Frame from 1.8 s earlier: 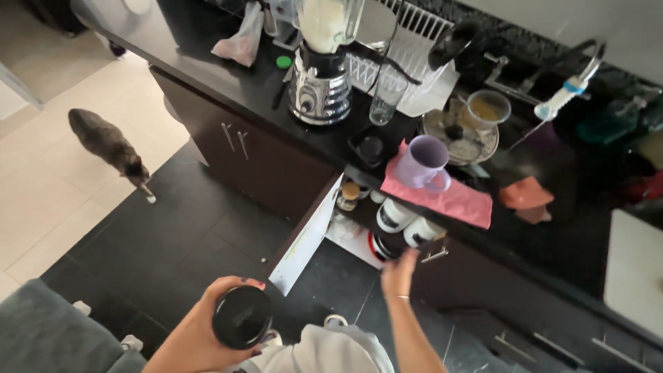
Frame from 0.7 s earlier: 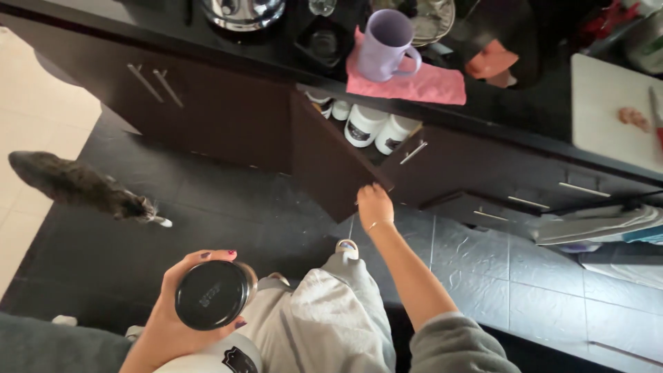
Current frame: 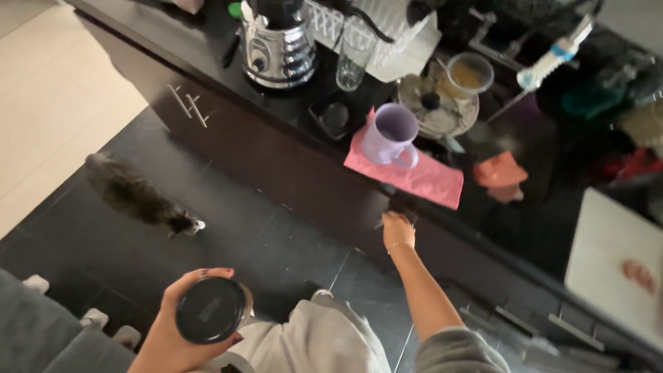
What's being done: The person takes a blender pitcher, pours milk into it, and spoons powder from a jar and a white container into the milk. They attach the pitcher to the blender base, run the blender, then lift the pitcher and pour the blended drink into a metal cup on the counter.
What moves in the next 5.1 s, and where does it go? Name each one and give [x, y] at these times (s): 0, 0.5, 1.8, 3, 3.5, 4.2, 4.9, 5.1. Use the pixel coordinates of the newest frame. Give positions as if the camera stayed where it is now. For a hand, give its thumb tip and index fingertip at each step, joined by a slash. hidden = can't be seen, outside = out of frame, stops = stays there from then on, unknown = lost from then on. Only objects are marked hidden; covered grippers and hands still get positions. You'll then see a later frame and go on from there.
glass jar of brown powder: [217, 309] [230, 272] [124, 26] outside outside [120, 22] [128, 6] [127, 8]
black jar lid: [210, 310] [222, 268] outside outside outside outside outside outside
white container with black label: [230, 366] [203, 350] [136, 54] outside outside stops
dark brown cabinet door: [337, 202] [352, 185] stops
left hand: [239, 338]/[204, 274] [248, 301]/[219, 240] [143, 40]/[119, 3] [147, 12]/outside [145, 9]/outside [117, 35]/[145, 8] [133, 27]/outside [136, 26]/outside
right hand: [389, 224]/[382, 215] [292, 340]/[274, 325] [139, 99]/[147, 31] [178, 7]/outside outside outside [126, 5]/outside [151, 38]/[172, 17]

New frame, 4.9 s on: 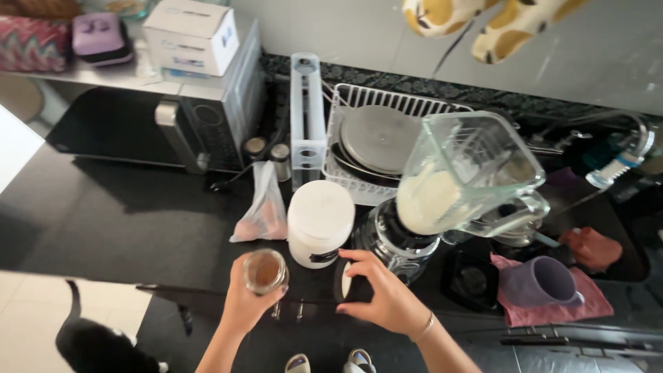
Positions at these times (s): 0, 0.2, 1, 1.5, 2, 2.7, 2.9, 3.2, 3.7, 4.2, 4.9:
glass jar of brown powder: [264, 273] [261, 273] [328, 310] [484, 345] outside outside outside outside outside outside outside
black jar lid: [352, 282] [355, 292] [426, 277] [415, 273] stops
left hand: [281, 294]/[262, 259] [279, 289]/[256, 258] [322, 323]/[323, 310] [493, 347]/[490, 343] outside outside outside outside outside outside outside
right hand: [341, 313]/[348, 278] [345, 317]/[363, 286] [424, 288]/[451, 278] outside outside outside outside outside outside outside outside

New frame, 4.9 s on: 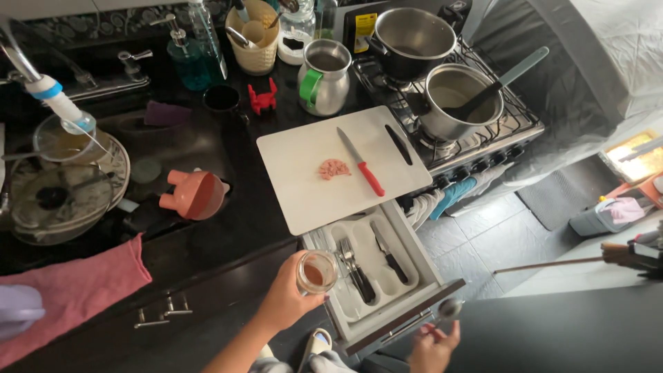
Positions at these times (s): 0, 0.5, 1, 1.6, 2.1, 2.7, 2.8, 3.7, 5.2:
glass jar of brown powder: [316, 273] [295, 276] [238, 318] outside outside outside hidden hidden hidden
cutlery drawer: [375, 275] [360, 245] [345, 251] outside hidden hidden hidden hidden hidden
metal spoon: [440, 316] [390, 273] [357, 243] [197, 331] outside hidden hidden hidden hidden
left hand: [326, 296]/[310, 253] [307, 300]/[288, 257] [254, 337]/[218, 296] outside outside unknown
right hand: [428, 329]/[454, 321] [380, 273]/[386, 268] [360, 232]/[359, 232] [237, 344]/[226, 328] outside unknown

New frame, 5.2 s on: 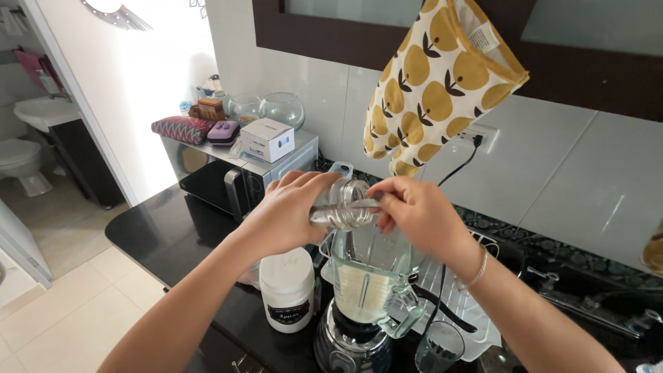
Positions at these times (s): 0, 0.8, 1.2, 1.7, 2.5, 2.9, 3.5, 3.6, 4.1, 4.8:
glass jar of brown powder: [340, 204] [340, 207] [338, 207] [339, 203] [337, 200] [344, 199] [351, 195] stops
metal spoon: [354, 205] [395, 202] [412, 227] [408, 251] [430, 218] [371, 200] [381, 191] [385, 188] [403, 191] [399, 198]
left hand: [322, 233]/[337, 176] [318, 233]/[335, 178] [317, 229]/[334, 179] [317, 230]/[332, 177] [320, 223]/[333, 174] [324, 227]/[348, 167] [328, 226]/[355, 166] stops
right hand: [382, 199]/[371, 197] [453, 192]/[441, 191] [485, 221]/[472, 216] [470, 251]/[460, 240] [509, 237]/[502, 222] [410, 210]/[398, 194] [414, 178]/[404, 175] [428, 177]/[418, 173] [452, 182]/[442, 178] [444, 184]/[434, 179]

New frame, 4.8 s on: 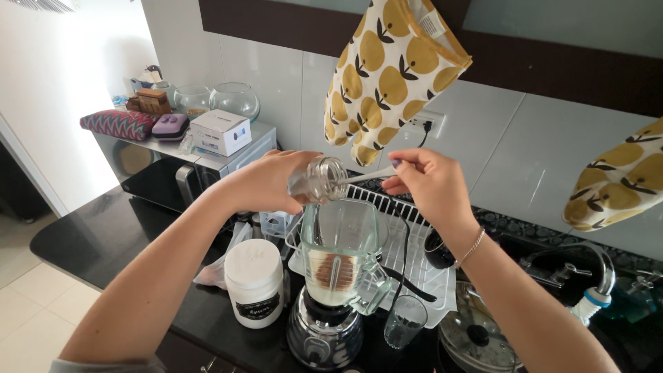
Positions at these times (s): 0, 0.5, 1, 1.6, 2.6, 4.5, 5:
glass jar of brown powder: [318, 180] [325, 182] [315, 181] [302, 179] [239, 203] outside outside
metal spoon: [363, 177] [330, 187] [355, 173] [373, 184] [375, 229] outside outside
left hand: [295, 210]/[318, 151] [300, 211]/[328, 155] [292, 211]/[317, 153] [281, 207]/[304, 154] [249, 222]/[242, 177] outside unknown
right hand: [402, 161]/[392, 157] [361, 183]/[351, 173] [394, 163]/[385, 160] [435, 173]/[424, 170] [433, 234]/[424, 223] outside outside

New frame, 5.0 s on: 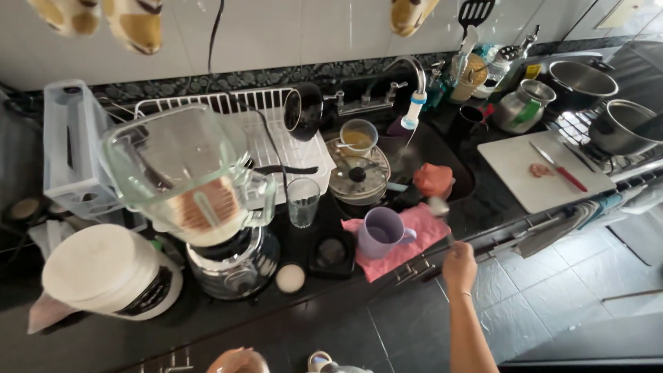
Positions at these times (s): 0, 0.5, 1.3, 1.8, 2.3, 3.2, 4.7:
glass jar of brown powder: outside [236, 369] outside outside outside outside outside
black jar lid: [290, 278] [290, 278] [281, 302] [235, 351] outside outside outside
white container with black label: [111, 273] [111, 273] [111, 273] [111, 273] [111, 273] [111, 273] [114, 315]
metal spoon: [443, 220] [425, 226] stops
right hand: [455, 247]/[460, 245] [435, 244]/[439, 229] [269, 330]/[268, 271] outside/[208, 366] outside [49, 340]/[55, 252] [63, 364]/[14, 307]

